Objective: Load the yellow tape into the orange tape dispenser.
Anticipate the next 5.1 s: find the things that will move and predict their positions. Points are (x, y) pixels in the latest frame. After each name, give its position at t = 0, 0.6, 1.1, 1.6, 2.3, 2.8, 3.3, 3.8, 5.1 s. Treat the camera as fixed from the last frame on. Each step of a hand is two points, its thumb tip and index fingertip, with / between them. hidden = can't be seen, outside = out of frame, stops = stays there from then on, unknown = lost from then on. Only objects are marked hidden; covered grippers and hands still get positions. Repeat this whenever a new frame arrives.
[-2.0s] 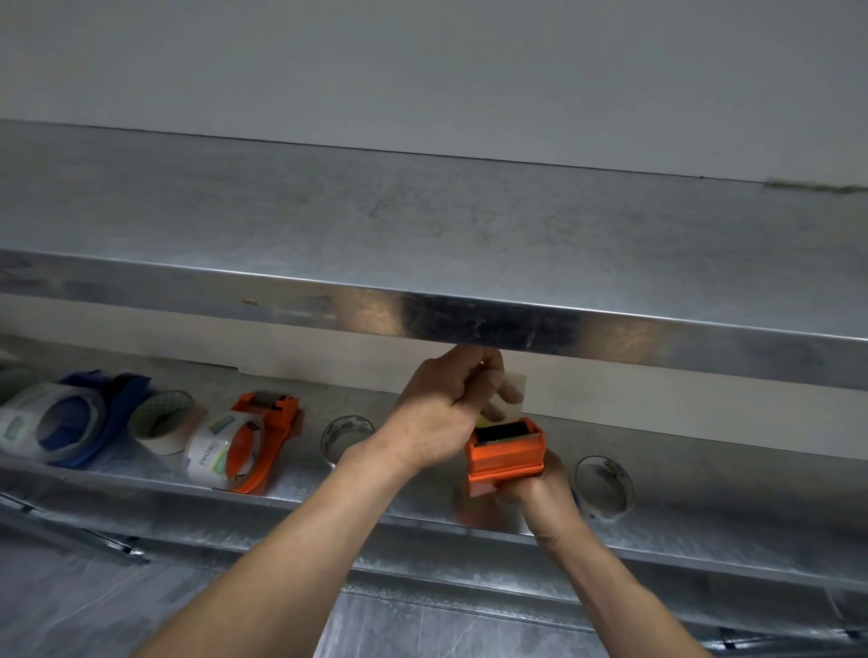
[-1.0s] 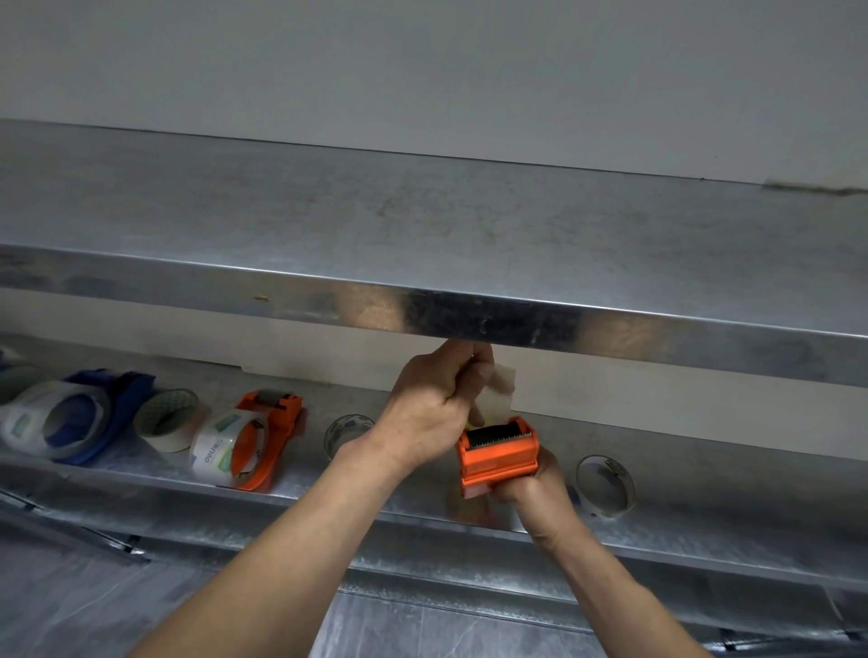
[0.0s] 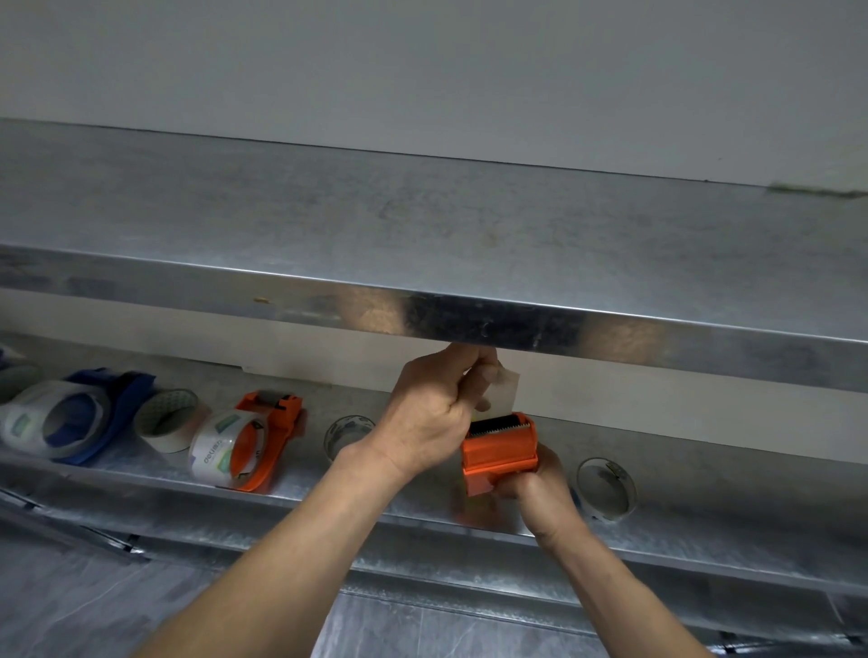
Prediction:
orange tape dispenser: (499, 452) (488, 459) (489, 459) (500, 449) (506, 427) (516, 417) (503, 435) (499, 434) (510, 430)
yellow tape roll: hidden hidden hidden hidden hidden hidden (513, 392) (507, 384) (488, 469)
left hand: (489, 363)/(493, 369) (474, 356)/(481, 368) (472, 361)/(480, 371) (506, 407)/(504, 407) (495, 433)/(489, 438) (513, 450)/(498, 450) (460, 425)/(488, 418) (445, 413)/(474, 417) (474, 414)/(462, 424)
right hand: (499, 495)/(494, 475) (492, 495)/(485, 477) (489, 507)/(493, 484) (491, 486)/(494, 475) (510, 453)/(490, 428) (499, 426)/(496, 414) (495, 461)/(509, 421) (496, 454)/(501, 416) (519, 426)/(499, 420)

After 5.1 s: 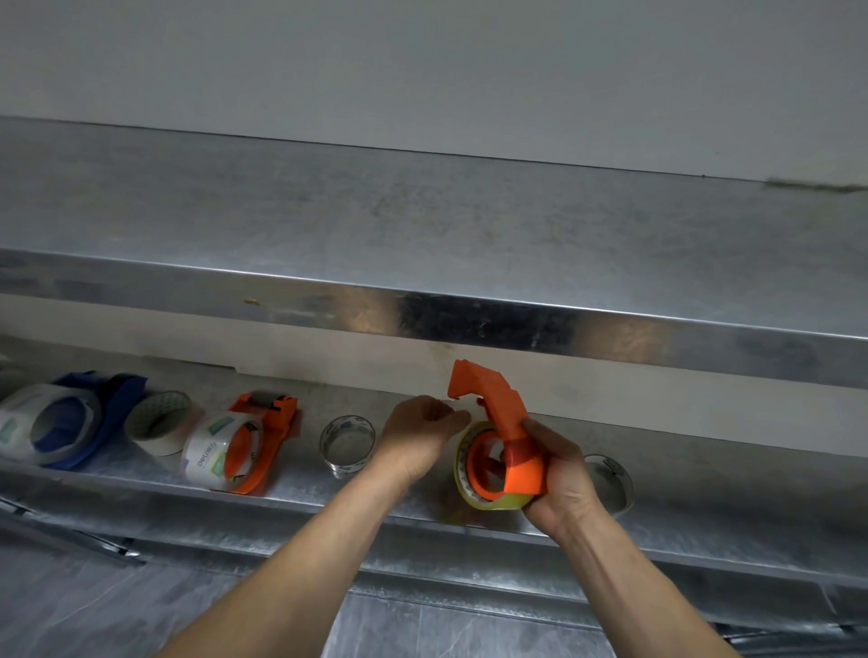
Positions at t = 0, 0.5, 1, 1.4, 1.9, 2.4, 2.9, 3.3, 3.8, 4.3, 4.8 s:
orange tape dispenser: (507, 429) (504, 429) (493, 450) (498, 453) (498, 451) (498, 452) (508, 433) (505, 419) (488, 423) (474, 443) (476, 461)
yellow tape roll: (486, 468) (484, 472) (486, 497) (474, 487) (475, 480) (476, 474) (477, 467) (482, 456) (467, 462) (452, 478) (473, 476)
left hand: (471, 413)/(459, 423) (462, 418)/(479, 416) (436, 378)/(449, 390) (468, 373)/(471, 357) (480, 386)/(480, 359) (479, 395)/(478, 355) (482, 361)/(450, 332) (484, 419)/(494, 425) (468, 425)/(469, 441) (467, 437)/(460, 448) (459, 475)/(473, 457)
right hand: (517, 424)/(496, 418) (518, 427)/(495, 416) (509, 458)/(492, 427) (510, 447)/(502, 411) (511, 449)/(503, 411) (509, 444)/(498, 412) (521, 399)/(501, 413) (522, 390)/(493, 406) (513, 402)/(495, 426) (463, 465)/(465, 444) (481, 464)/(495, 485)

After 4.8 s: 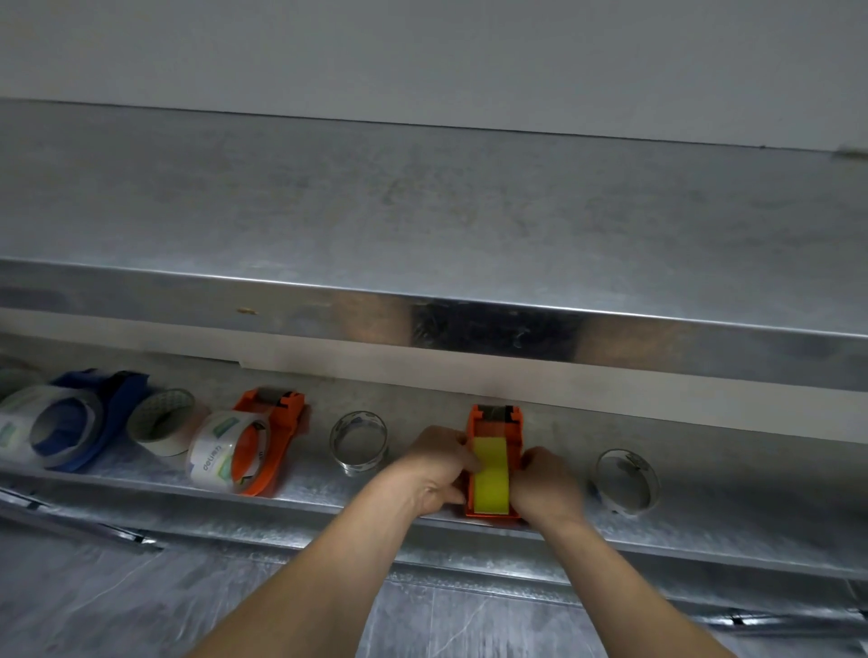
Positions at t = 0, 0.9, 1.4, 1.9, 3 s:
orange tape dispenser: (494, 459) (494, 465) (489, 473) (502, 493) (501, 489)
yellow tape roll: (491, 475) (496, 478) (491, 483) (500, 500) (501, 494)
left hand: (477, 476)/(491, 456) (476, 460)/(478, 446) (475, 456)/(479, 445) (489, 484)/(477, 467) (486, 513)/(493, 485)
right hand: (499, 461)/(513, 483) (534, 468)/(538, 436) (539, 480)/(546, 441) (551, 502)/(556, 459) (505, 549)/(504, 481)

